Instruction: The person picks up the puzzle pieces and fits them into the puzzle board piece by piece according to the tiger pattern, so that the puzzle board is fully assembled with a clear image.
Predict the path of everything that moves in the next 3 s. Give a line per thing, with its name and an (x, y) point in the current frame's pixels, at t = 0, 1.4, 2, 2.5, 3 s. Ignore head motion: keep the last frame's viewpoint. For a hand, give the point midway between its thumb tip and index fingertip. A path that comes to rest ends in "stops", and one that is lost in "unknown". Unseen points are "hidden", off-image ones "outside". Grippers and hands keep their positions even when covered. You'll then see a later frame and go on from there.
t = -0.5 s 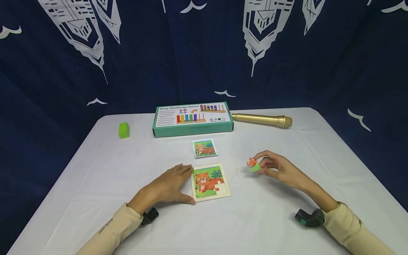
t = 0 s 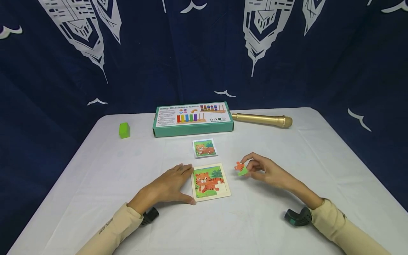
orange and green puzzle piece: (241, 169) (221, 185) stops
right hand: (249, 170) (230, 185) (228, 187) (228, 191) (228, 191)

